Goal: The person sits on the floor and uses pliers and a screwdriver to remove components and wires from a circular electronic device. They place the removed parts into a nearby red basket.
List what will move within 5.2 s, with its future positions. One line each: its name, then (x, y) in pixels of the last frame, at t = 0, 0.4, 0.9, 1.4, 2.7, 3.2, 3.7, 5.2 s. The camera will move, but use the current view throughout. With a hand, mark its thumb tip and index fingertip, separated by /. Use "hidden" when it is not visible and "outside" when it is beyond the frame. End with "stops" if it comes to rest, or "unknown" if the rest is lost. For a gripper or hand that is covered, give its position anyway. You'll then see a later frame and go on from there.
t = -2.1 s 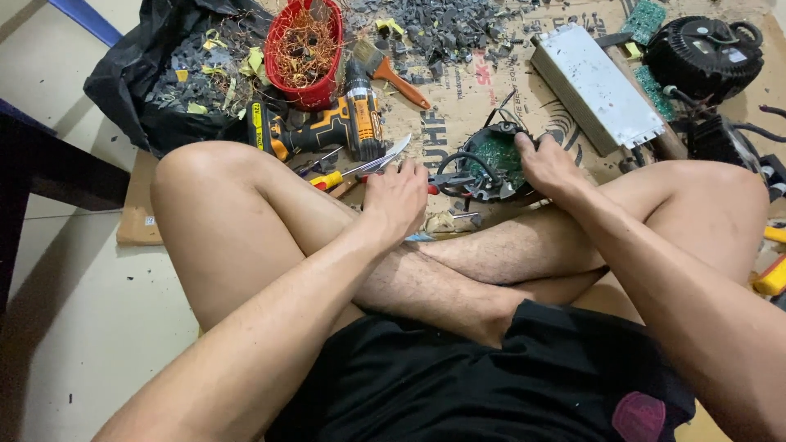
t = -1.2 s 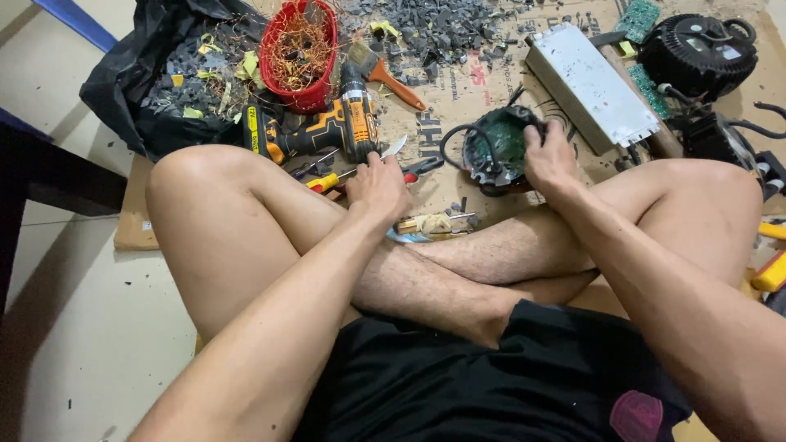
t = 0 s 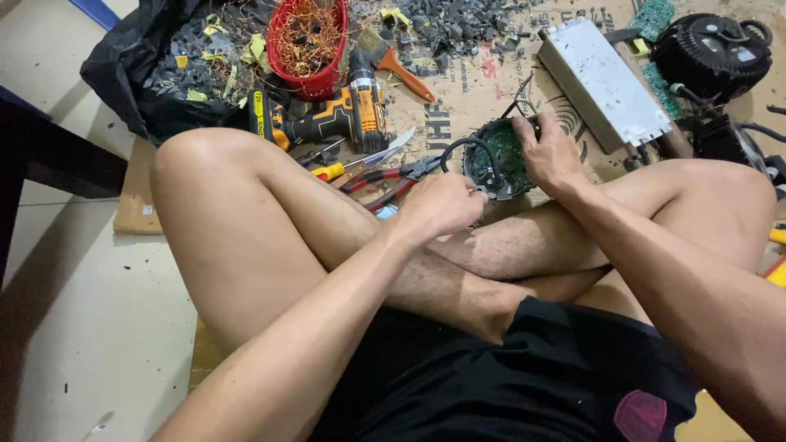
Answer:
screwdriver with pale yellowish handle: (473, 200) (478, 197) (489, 200) (504, 191) hidden (504, 194) (496, 189) hidden
left hand: (479, 199)/(476, 204) (485, 191)/(480, 199) (485, 194)/(489, 206) (525, 212)/(512, 208) (513, 205)/(512, 199) (503, 197)/(510, 192) (497, 192)/(505, 188) (491, 176)/(491, 175)
right hand: (516, 118)/(526, 126) (516, 117)/(522, 123) (517, 114)/(522, 125) (512, 117)/(518, 125) (535, 116)/(544, 128) (539, 119)/(548, 132) (533, 110)/(543, 117) (523, 116)/(530, 123)

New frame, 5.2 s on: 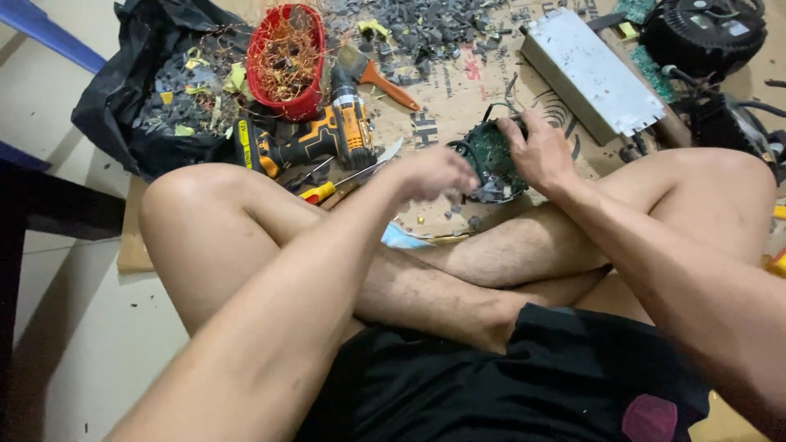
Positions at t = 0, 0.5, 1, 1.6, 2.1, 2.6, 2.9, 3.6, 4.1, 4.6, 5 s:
round black device with green circuit board: (494, 162) (492, 157) (496, 169) (483, 164) (482, 157) (483, 161) (479, 170) (477, 165) (482, 173) stops
left hand: (473, 186)/(474, 184) (454, 207)/(457, 200) (458, 219)/(466, 213) (456, 220)/(460, 209) (452, 213)/(459, 203) (446, 208)/(459, 205) (447, 195)/(442, 201) (462, 217)/(468, 212) (452, 212)/(460, 208) (462, 216)/(466, 206) (461, 214)/(468, 215)
right hand: (501, 122)/(511, 127) (506, 203)/(489, 177) (481, 198)/(488, 191) (509, 118)/(511, 104) (500, 158)/(512, 129) (511, 141)/(518, 147) (490, 149)/(501, 148) (486, 125)/(496, 138) (488, 139)/(496, 155) stops

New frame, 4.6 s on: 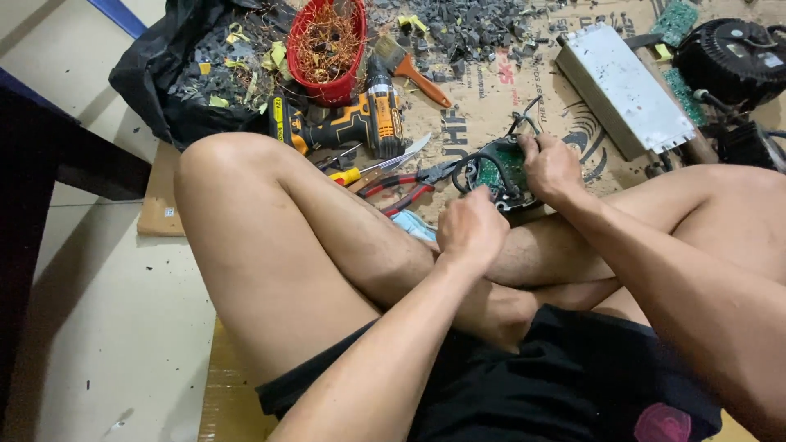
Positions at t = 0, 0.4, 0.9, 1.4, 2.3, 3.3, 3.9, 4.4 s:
round black device with green circuit board: (506, 174) (505, 177) (511, 176) (501, 182) (502, 173) (496, 171) (500, 169) (491, 162)
screwdriver with pale yellowish handle: (494, 200) (486, 201) (477, 202) (468, 203) hidden hidden hidden hidden
left hand: (487, 210)/(489, 203) (486, 209)/(491, 211) (478, 199)/(478, 207) (465, 204)/(471, 203) (428, 202)/(423, 200) (490, 195)/(493, 193) (496, 199)/(496, 206) (509, 194)/(514, 201)
right hand: (517, 138)/(524, 156) (514, 139)/(523, 157) (532, 139)/(533, 153) (509, 141)/(511, 151) (537, 119)/(533, 144) (512, 138)/(521, 155) (516, 127)/(521, 153) (523, 129)/(524, 161)

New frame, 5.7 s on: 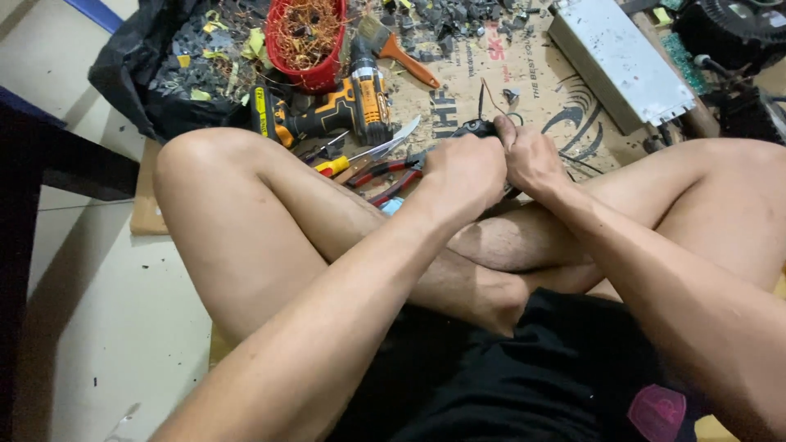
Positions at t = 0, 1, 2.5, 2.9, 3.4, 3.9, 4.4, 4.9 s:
round black device with green circuit board: (484, 141) (474, 159) (477, 164) (481, 161) (502, 128) (507, 139) (496, 143) (493, 144)
left hand: (485, 169)/(485, 176) (478, 203)/(483, 195) (459, 195)/(466, 194) (472, 190)/(470, 194) (468, 176)/(475, 180) (472, 187)/(480, 190) stops
right hand: (500, 119)/(505, 151) (495, 121)/(498, 141) (497, 155)/(523, 141) (486, 128)/(517, 140) (532, 101)/(550, 116) (516, 132)/(537, 126) (506, 101)/(521, 113) (501, 99)/(513, 108)

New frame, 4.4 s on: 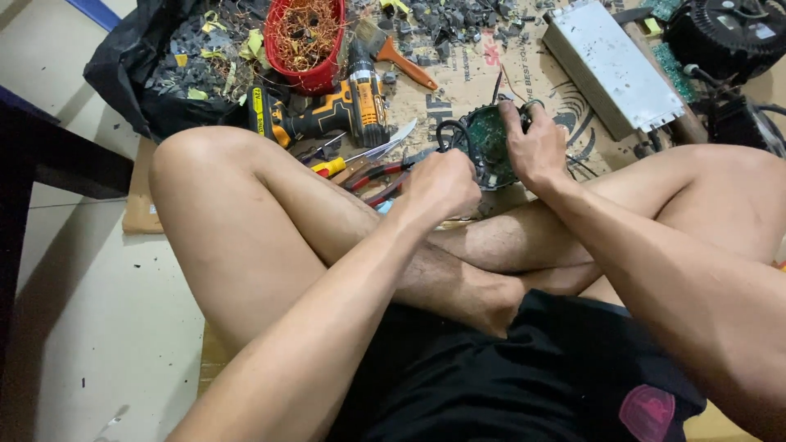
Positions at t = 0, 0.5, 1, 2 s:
left hand: (466, 190)/(472, 196) (469, 186)/(472, 193) (481, 204)/(481, 199) (472, 197)/(477, 196)

